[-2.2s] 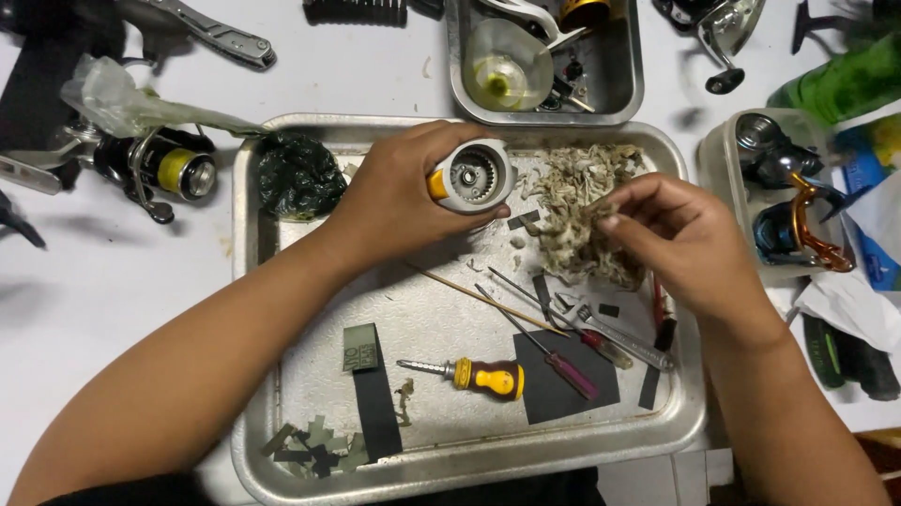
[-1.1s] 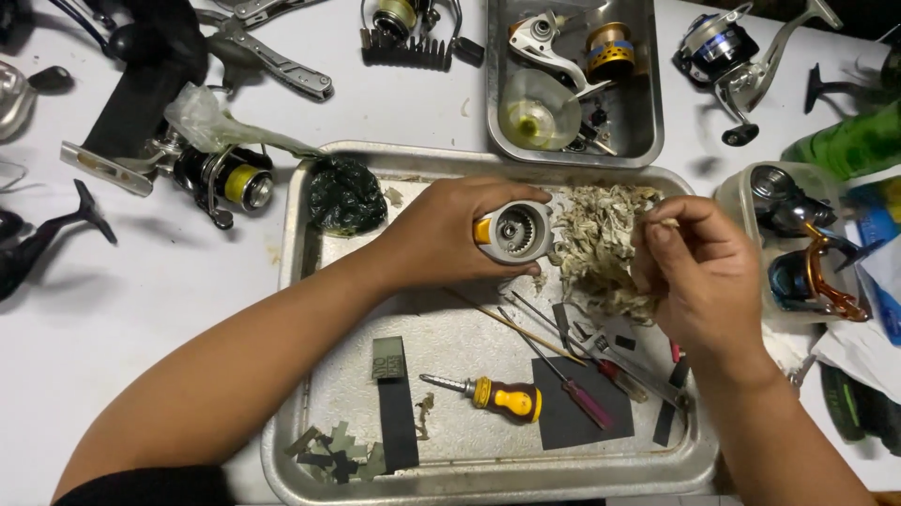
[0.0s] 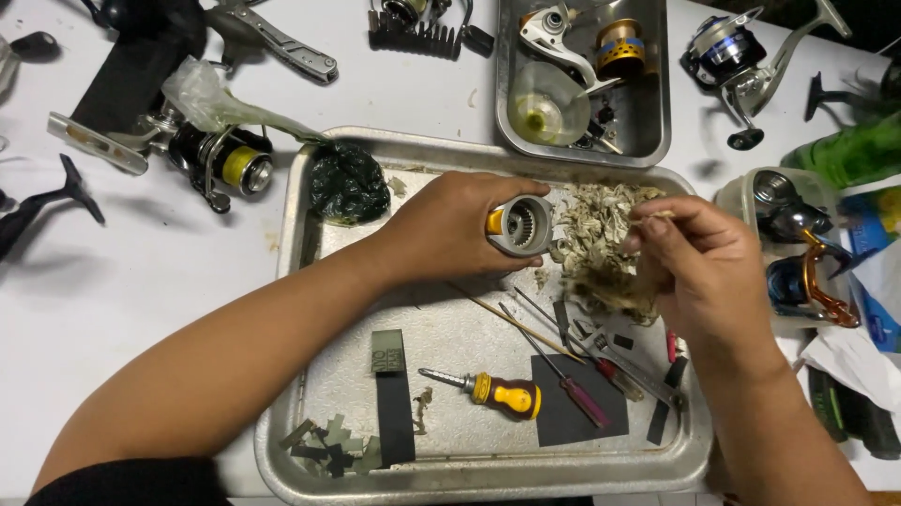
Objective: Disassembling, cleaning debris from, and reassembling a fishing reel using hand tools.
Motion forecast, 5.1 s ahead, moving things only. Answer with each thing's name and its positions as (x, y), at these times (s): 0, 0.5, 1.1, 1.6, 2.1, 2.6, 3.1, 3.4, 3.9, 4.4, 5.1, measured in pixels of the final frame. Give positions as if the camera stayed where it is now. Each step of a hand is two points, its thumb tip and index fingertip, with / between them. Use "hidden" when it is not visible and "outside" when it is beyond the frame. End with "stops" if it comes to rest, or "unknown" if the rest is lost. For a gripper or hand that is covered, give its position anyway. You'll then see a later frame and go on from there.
white and gray reel rotor with orange accent: (521, 225) (518, 224) (507, 190) (500, 173) (500, 186) (501, 185) (509, 194) (513, 202) (520, 217) (519, 217) (515, 227)
left hand: (534, 268)/(550, 192) (530, 264)/(549, 191) (535, 233)/(536, 155) (535, 215)/(527, 137) (528, 226)/(529, 149) (528, 224)/(528, 148) (526, 234)/(531, 163) (533, 240)/(535, 167) (534, 255)/(536, 190) (540, 254)/(539, 187) (530, 265)/(532, 206)
right hand: (648, 226)/(640, 214) (766, 199)/(751, 193) (725, 217)/(736, 192) (735, 159)/(733, 150) (544, 95)/(545, 82) (535, 95)/(523, 94) (618, 135)/(610, 105) (627, 147)/(616, 153) (598, 205)/(595, 194) (603, 209)/(606, 199) (538, 206)/(544, 217)

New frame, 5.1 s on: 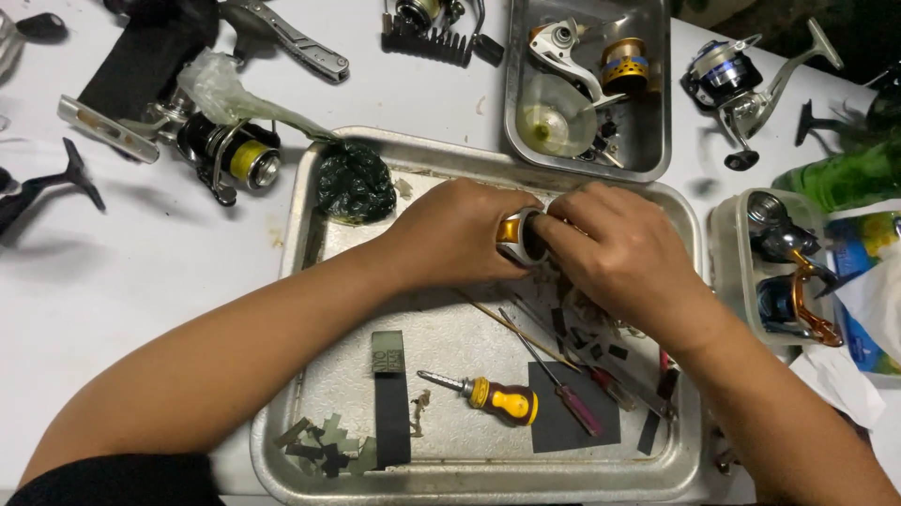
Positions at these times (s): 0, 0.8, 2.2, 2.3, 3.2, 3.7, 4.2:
white and gray reel rotor with orange accent: (521, 236) (519, 228) (517, 232) (517, 226) (526, 216) (521, 216) (512, 221)
left hand: (534, 275)/(539, 217) (540, 263)/(522, 217) (527, 246)/(528, 205) (519, 247)/(534, 193) (556, 249)/(551, 175) (529, 209)/(554, 177) (512, 203)/(550, 180)
right hand: (547, 217)/(551, 228) (551, 225)/(557, 237) (551, 201)/(555, 224) (559, 192)/(560, 220) (536, 236)/(533, 219) (533, 209)/(542, 216) (560, 209)/(563, 229)

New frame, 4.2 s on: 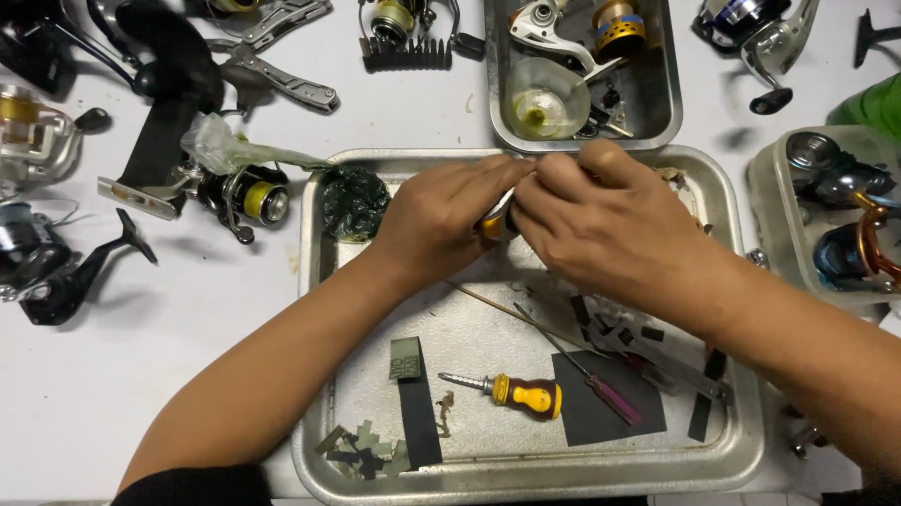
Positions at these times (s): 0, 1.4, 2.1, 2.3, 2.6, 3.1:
white and gray reel rotor with orange accent: (497, 215) (509, 188) (506, 185) (493, 181) (493, 192) (517, 227)
left hand: (496, 196)/(525, 168) (511, 185)/(523, 136) (520, 192)/(530, 128) (527, 211)/(510, 125) (533, 240)/(507, 122) (544, 264)/(536, 135)
right hand: (537, 195)/(548, 214) (505, 199)/(504, 199) (514, 185)/(511, 185) (525, 200)/(522, 178) (521, 203)/(521, 178) (559, 235)/(545, 210)

